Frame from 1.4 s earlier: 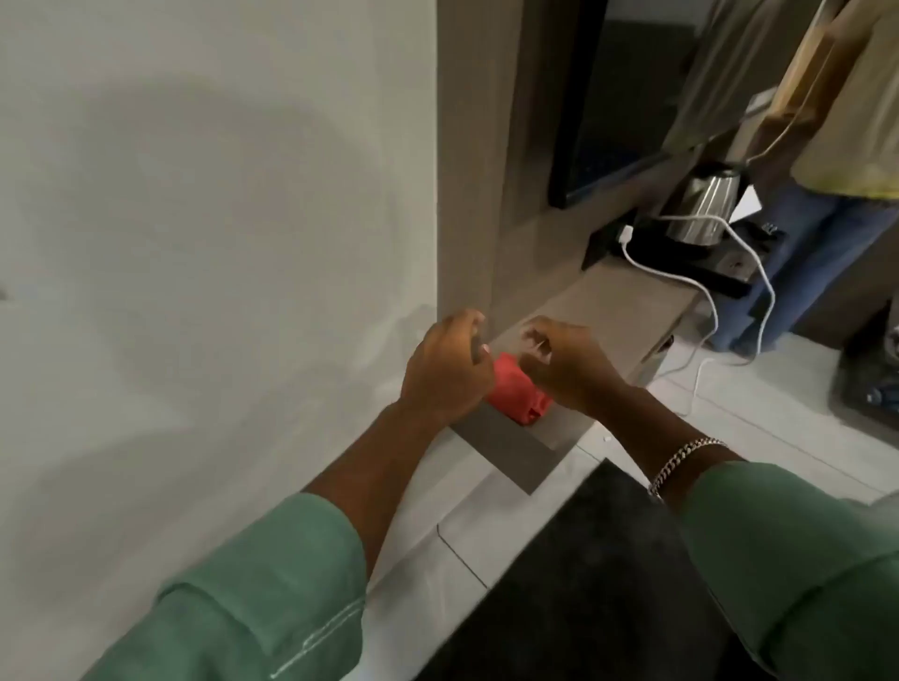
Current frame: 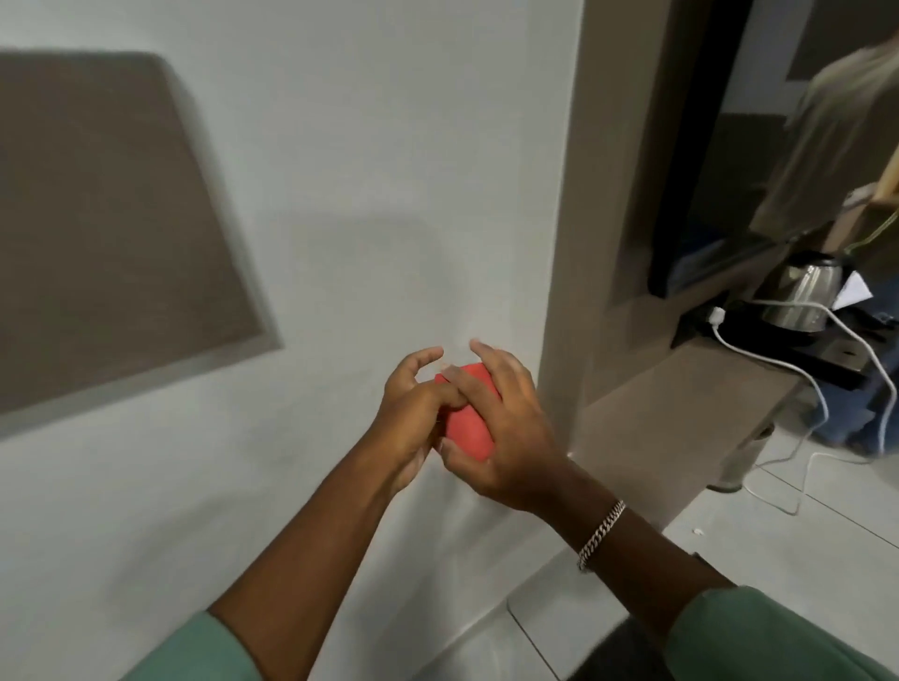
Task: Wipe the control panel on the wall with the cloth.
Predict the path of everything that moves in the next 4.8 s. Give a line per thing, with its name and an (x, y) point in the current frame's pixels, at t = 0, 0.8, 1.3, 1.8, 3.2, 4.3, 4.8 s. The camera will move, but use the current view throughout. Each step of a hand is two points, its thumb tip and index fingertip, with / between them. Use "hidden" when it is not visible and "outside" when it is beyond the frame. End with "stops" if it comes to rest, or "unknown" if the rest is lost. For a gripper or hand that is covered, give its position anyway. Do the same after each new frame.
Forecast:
red cloth: (469, 411) outside outside outside outside outside outside
left hand: (463, 392)/(446, 348) outside outside unknown
right hand: (440, 439)/(443, 369) outside outside outside outside outside outside

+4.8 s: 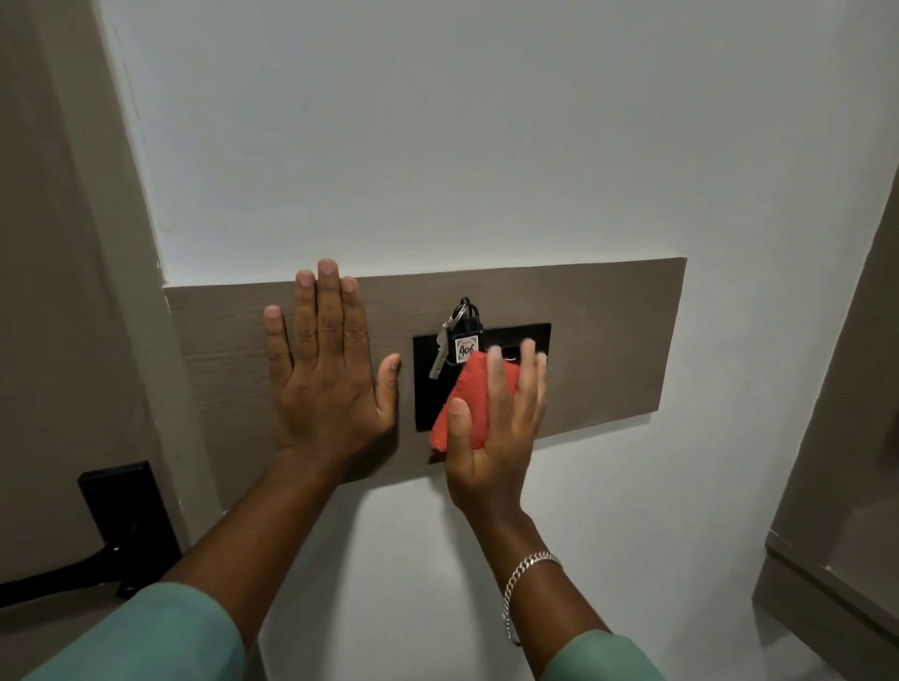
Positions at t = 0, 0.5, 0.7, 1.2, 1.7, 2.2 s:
red cloth: (476, 404) (478, 391) (472, 404) (520, 398) (564, 418) (806, 515)
left hand: (390, 346)/(337, 272) (389, 346)/(337, 273) (387, 346)/(335, 274) (392, 355)/(340, 274) (582, 429)/(567, 405) (801, 501)/(786, 487)
right hand: (461, 395)/(498, 345) (463, 374)/(504, 330) (463, 391)/(502, 340) (502, 398)/(504, 346) (556, 431)/(575, 361) (806, 525)/(797, 501)

